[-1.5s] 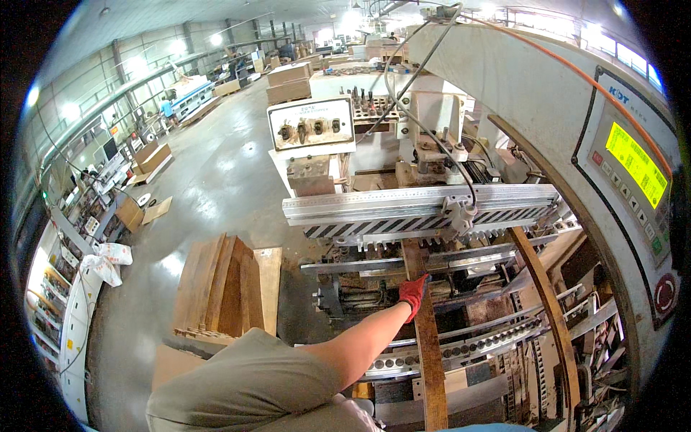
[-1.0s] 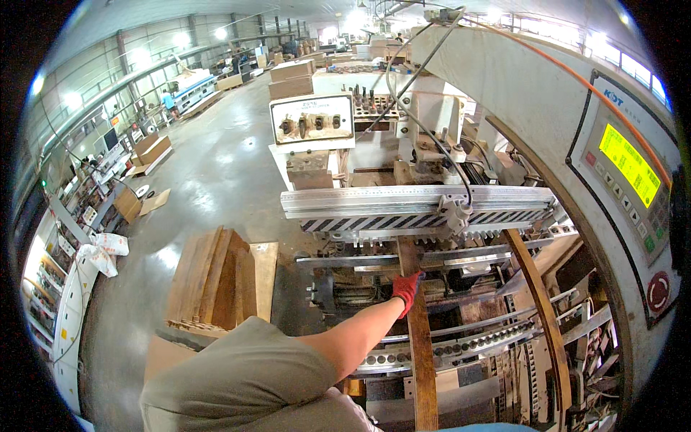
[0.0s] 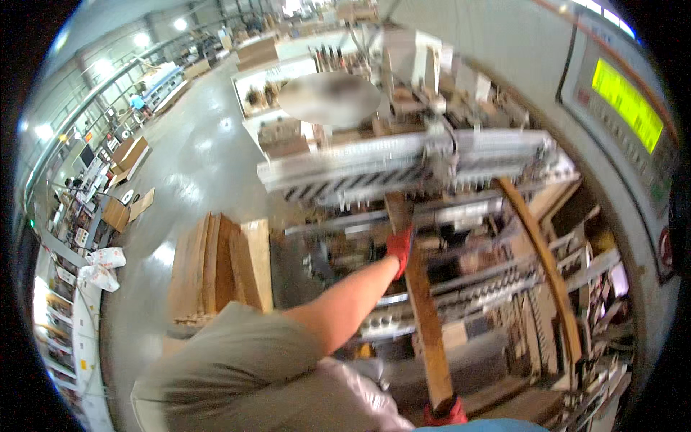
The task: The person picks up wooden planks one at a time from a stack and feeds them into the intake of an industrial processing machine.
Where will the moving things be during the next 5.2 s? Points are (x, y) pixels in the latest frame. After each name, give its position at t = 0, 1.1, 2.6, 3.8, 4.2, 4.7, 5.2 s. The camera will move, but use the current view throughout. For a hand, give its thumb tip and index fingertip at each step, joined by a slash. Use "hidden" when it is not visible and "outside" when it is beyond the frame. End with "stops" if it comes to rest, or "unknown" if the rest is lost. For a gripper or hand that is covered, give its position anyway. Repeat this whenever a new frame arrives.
curved brown wooden plank: (421, 297) (425, 288) (458, 376) (440, 301) (434, 296) (430, 307) (435, 303)
left hand: (408, 223)/(406, 226) (414, 220)/(413, 225) (447, 382)/(475, 380) (429, 260)/(428, 245) (421, 239)/(415, 230) (417, 233)/(414, 229) (426, 231)/(417, 219)
right hand: (436, 404)/(458, 396) (432, 400)/(465, 381) outside (454, 411)/(472, 408) (473, 415)/(483, 422) (460, 411)/(474, 422) (443, 419)/(466, 420)

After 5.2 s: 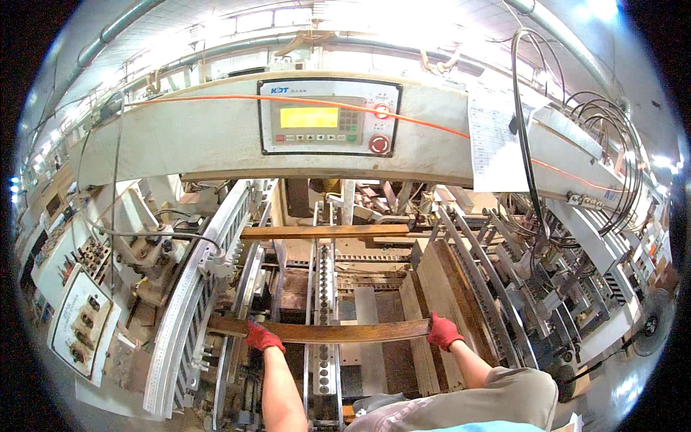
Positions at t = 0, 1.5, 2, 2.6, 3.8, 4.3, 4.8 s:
curved brown wooden plank: (324, 334) (326, 335) (312, 324) (325, 327) (315, 335) (326, 332) (326, 331)
left hand: (258, 319)/(245, 321) (267, 326)/(254, 321) (275, 326)/(250, 338) outside (257, 328)/(259, 326) (271, 329)/(271, 322) (266, 327)/(270, 321)

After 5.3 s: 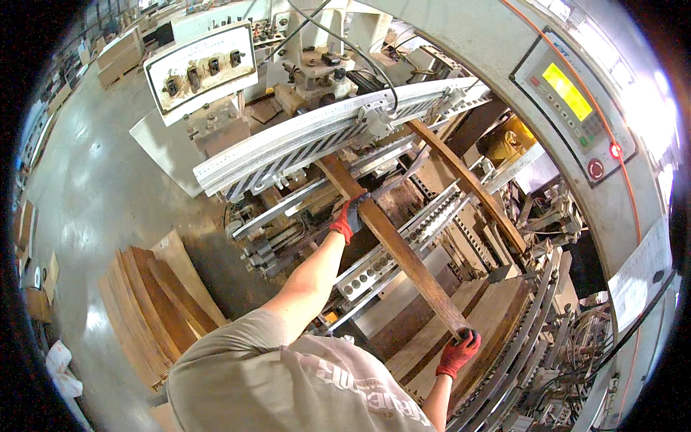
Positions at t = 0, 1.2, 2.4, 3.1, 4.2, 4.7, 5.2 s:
curved brown wooden plank: (395, 244) (383, 268) (394, 250) (397, 251) (397, 260) (403, 258) (400, 253)
left hand: (355, 197)/(365, 195) (355, 217)/(358, 223) (346, 186)/(357, 185) (359, 188)/(358, 188) (355, 194)/(357, 194) (380, 226)/(382, 231) (398, 242)/(385, 227)
right hand: (457, 338)/(471, 333) (456, 364)/(468, 360) (456, 343)/(468, 333) (460, 349)/(471, 338) (450, 351)/(467, 338) (451, 346)/(469, 335) (457, 340)/(469, 330)

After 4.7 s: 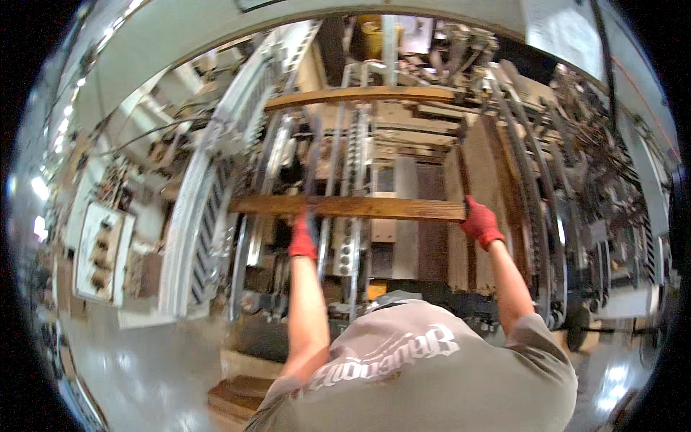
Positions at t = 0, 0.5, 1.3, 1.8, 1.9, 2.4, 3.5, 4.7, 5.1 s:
curved brown wooden plank: (348, 206) (339, 206) (326, 200) (334, 204) (333, 207) (333, 209) (339, 207) (340, 180) (530, 130)
left hand: (304, 207)/(314, 205) (324, 204)/(307, 203) (317, 208)/(303, 208) (306, 235)/(304, 219) (303, 235)/(302, 220) (307, 233)/(305, 216) (313, 207)/(303, 209) (277, 224)/(292, 206) (288, 223)/(317, 207)
right hand: (464, 220)/(467, 197) (462, 211)/(463, 194) (448, 212)/(451, 205) (444, 212)/(447, 200) (446, 213)/(450, 200) (445, 216)/(449, 200) (452, 219)/(454, 194) (456, 240)/(460, 218) (486, 228)/(499, 201)

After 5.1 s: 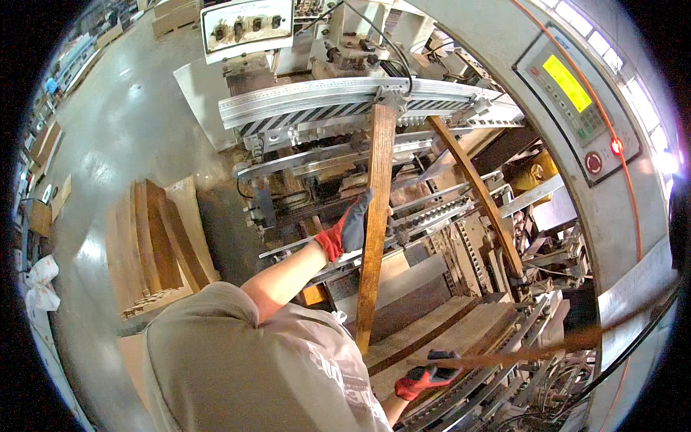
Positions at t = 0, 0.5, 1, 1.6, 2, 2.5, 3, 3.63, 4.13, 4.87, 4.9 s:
curved brown wooden plank: (529, 354) (462, 374) (451, 318) (440, 278) (416, 293) (414, 312) (440, 320) (417, 322) (410, 310) (417, 327) (420, 330)
curved brown wooden plank: (376, 227) (393, 239) (438, 269) (433, 274) (407, 291) (404, 311) (396, 308) (398, 315) (398, 309) hidden hidden
left hand: (367, 193)/(388, 212) (388, 228)/(406, 238) (432, 276)/(444, 283) (446, 291)/(450, 276) (429, 260)/(430, 267) (421, 295)/(425, 304) (409, 279)/(412, 295) (419, 265)/(425, 280) (420, 284)/(423, 289) (394, 278)/(410, 248) (387, 273)/(403, 243)
right hand: (432, 362)/(458, 361) (443, 425)/(463, 420) (413, 395)/(415, 382) (368, 359)/(396, 364) (365, 368)/(394, 369) (370, 376)/(386, 368) (401, 388)/(413, 377) (396, 376)/(408, 360) (374, 372)/(396, 359) (350, 375)/(368, 382) (354, 373)/(371, 380)

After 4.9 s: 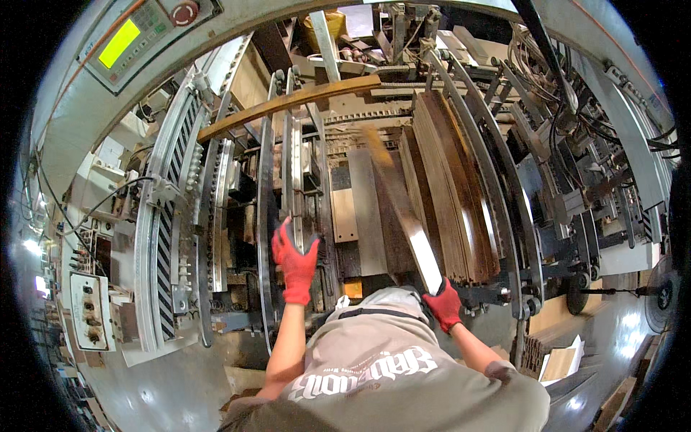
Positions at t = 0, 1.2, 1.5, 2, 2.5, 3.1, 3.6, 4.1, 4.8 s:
left hand: (317, 243)/(287, 220) (308, 292)/(280, 287) (306, 290)/(278, 285) (306, 284)/(281, 284) (309, 271)/(299, 272) (305, 281)/(284, 279) (306, 295)/(290, 289) (308, 318)/(295, 315) (313, 337)/(302, 326)
right hand: (425, 294)/(441, 278) (386, 235)/(386, 233) (332, 242)/(327, 231) (262, 284)/(253, 275) (269, 264)/(262, 253) (263, 278)/(258, 266) (261, 285)/(256, 272) (264, 285)/(256, 268) (291, 335)/(278, 316)

